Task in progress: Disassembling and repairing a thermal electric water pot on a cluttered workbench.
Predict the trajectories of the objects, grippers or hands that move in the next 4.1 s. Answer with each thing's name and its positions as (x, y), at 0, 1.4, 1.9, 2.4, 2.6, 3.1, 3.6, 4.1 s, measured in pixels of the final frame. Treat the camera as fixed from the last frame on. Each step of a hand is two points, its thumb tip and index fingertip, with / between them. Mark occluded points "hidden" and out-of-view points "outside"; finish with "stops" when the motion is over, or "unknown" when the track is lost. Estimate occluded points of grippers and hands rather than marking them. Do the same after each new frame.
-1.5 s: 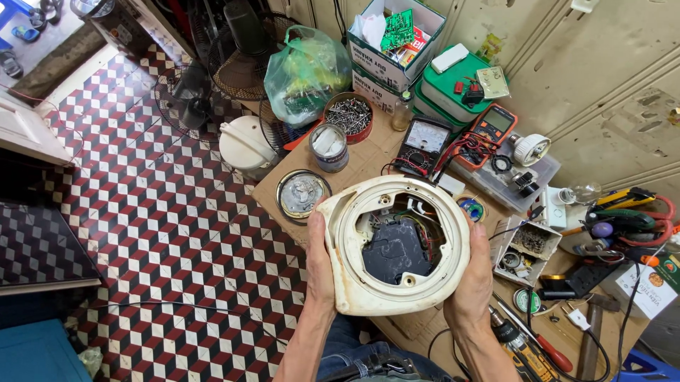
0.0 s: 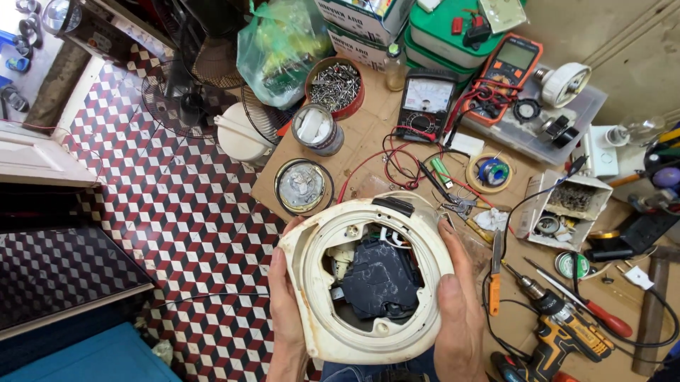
cream electric water pot: (363, 276) (360, 271) (358, 279) (357, 262) (361, 260) (366, 265) (395, 272) (394, 260)
left hand: (277, 248)/(304, 220) (296, 242)/(293, 212) (340, 251)/(338, 225) (361, 225)/(360, 198) (365, 219)/(364, 202) (358, 214)/(364, 200) (357, 237)/(356, 221) (356, 235)/(361, 216)
right hand: (452, 272)/(448, 230) (470, 251)/(452, 220) (407, 274)/(446, 249) (404, 257)/(448, 231) (405, 253)/(449, 226) (408, 245)/(449, 209) (408, 216)/(419, 166) (394, 197)/(413, 152)

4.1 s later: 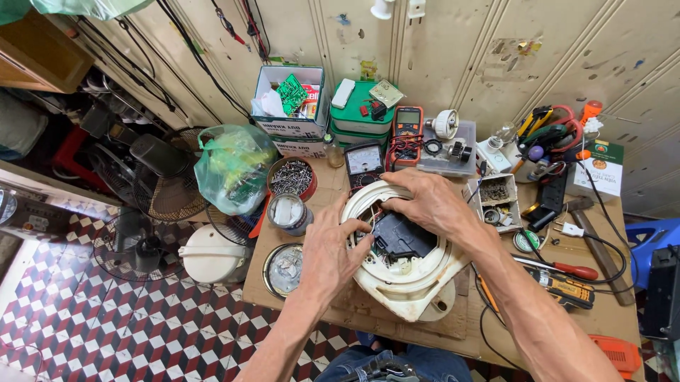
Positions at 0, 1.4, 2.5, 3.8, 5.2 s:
cream electric water pot: (404, 250) (410, 248) (403, 247) (396, 284) (387, 302)
left hand: (370, 242)/(368, 228) (387, 265)/(336, 224) (380, 271)/(326, 229) (371, 361)/(351, 350) (327, 374)/(323, 347)
right hand: (386, 207)/(385, 175) (408, 202)/(406, 180) (425, 210)/(425, 181) (435, 297)/(440, 262) (424, 334)/(411, 312)

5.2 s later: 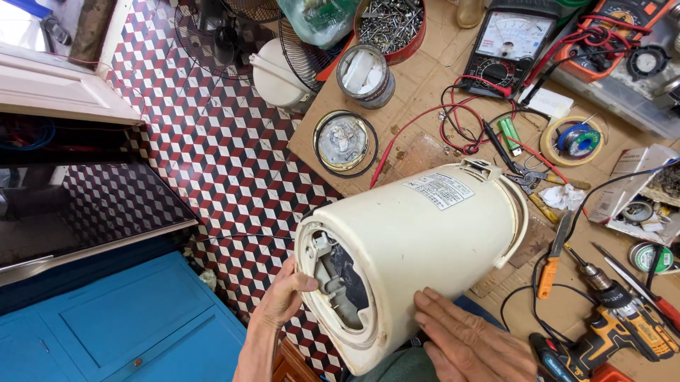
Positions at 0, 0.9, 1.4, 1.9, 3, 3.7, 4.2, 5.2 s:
cream electric water pot: (409, 255) (400, 228) (392, 225) (412, 267) (540, 262) (537, 263) (542, 265) (512, 265)
left hand: (311, 284)/(325, 246) (301, 234)/(317, 210) (305, 230)/(320, 213) (350, 284)/(349, 233) (457, 309)/(429, 206) (487, 369)/(521, 316) outside/(562, 334) (415, 186)/(418, 186)
right hand: (427, 333)/(425, 308) (407, 285)/(409, 247) (430, 283)/(443, 237) (507, 324)/(524, 282) (643, 272)/outside outside (627, 368)/(661, 349) (579, 335)/outside

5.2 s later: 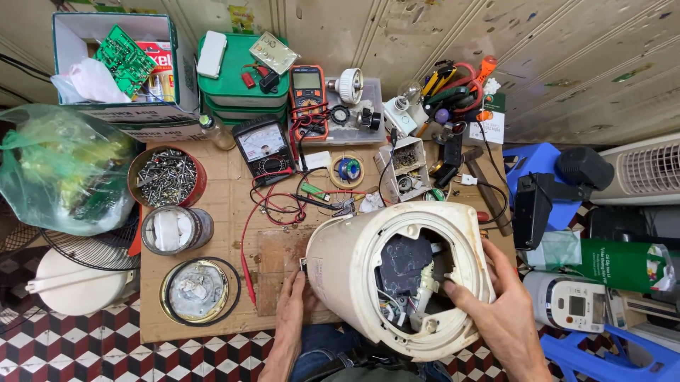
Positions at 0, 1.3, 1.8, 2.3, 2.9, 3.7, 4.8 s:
cream electric water pot: (395, 274) (420, 287) (390, 246) (366, 266) stops
left hand: (300, 274)/(303, 270) (312, 276)/(312, 272) (285, 279)/(276, 275) (270, 254)/(235, 264) (230, 250)/(243, 245) (232, 233)/(269, 230) (293, 289)/(261, 269)
right hand: (448, 287)/(481, 242) (479, 294)/(505, 247) (475, 233)/(478, 198) (436, 237)/(426, 248) (442, 242)/(436, 251) (444, 249)/(436, 262) (441, 229)/(432, 233)

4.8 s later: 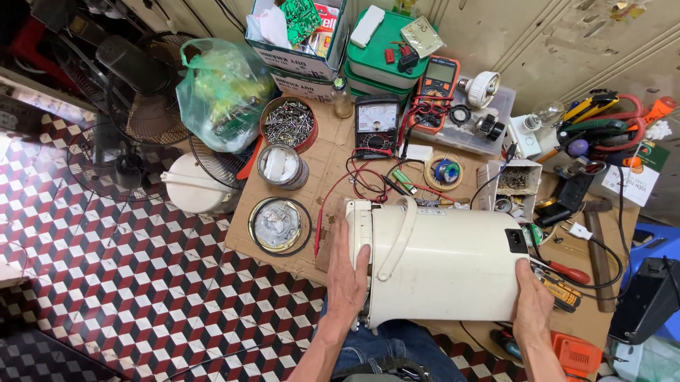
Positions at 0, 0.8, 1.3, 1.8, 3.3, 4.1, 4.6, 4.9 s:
cream electric water pot: (438, 263) (446, 273) (448, 255) (440, 260) (410, 277) (406, 289) stops
left hand: (365, 250)/(342, 223) (345, 244)/(333, 221) (324, 230)/(329, 222) (322, 258)/(327, 245) (344, 279)/(321, 246) (337, 286)/(320, 249) (336, 283)/(319, 253) (342, 291)/(324, 260)
right hand: (525, 265)/(512, 267) (545, 268)/(533, 262) (491, 279)/(510, 245) (375, 331)/(396, 289) (335, 331)/(349, 284) (358, 259)/(348, 248) (358, 263)/(352, 250) (363, 268)/(358, 254)

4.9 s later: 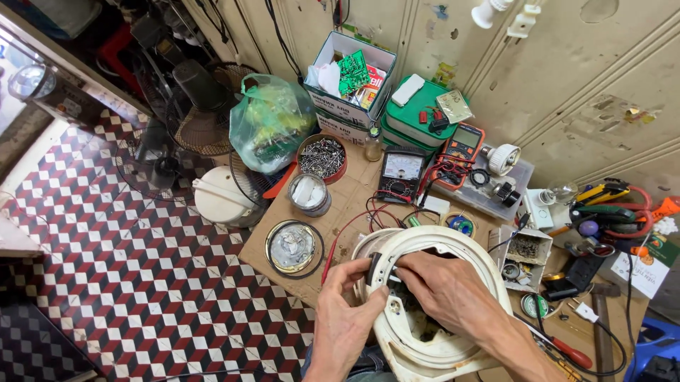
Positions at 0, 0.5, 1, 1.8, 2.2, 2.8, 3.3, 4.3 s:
cream electric water pot: (436, 299) (424, 290) (422, 292) (427, 293) (429, 293) (438, 299) (442, 294) (432, 292)
left hand: (383, 290)/(367, 264) (397, 299)/(364, 251) (394, 299)/(371, 252) (429, 318)/(382, 250) (412, 306)/(378, 242) (412, 297)/(388, 237) (412, 296)/(384, 236) (405, 289)/(373, 231)
right hand: (403, 275)/(398, 263) (424, 281)/(416, 275) (435, 284)/(427, 278) (440, 282)/(430, 279) (423, 281)/(419, 267) (435, 274)/(424, 250) (417, 270)/(411, 254) (404, 271)/(402, 266)

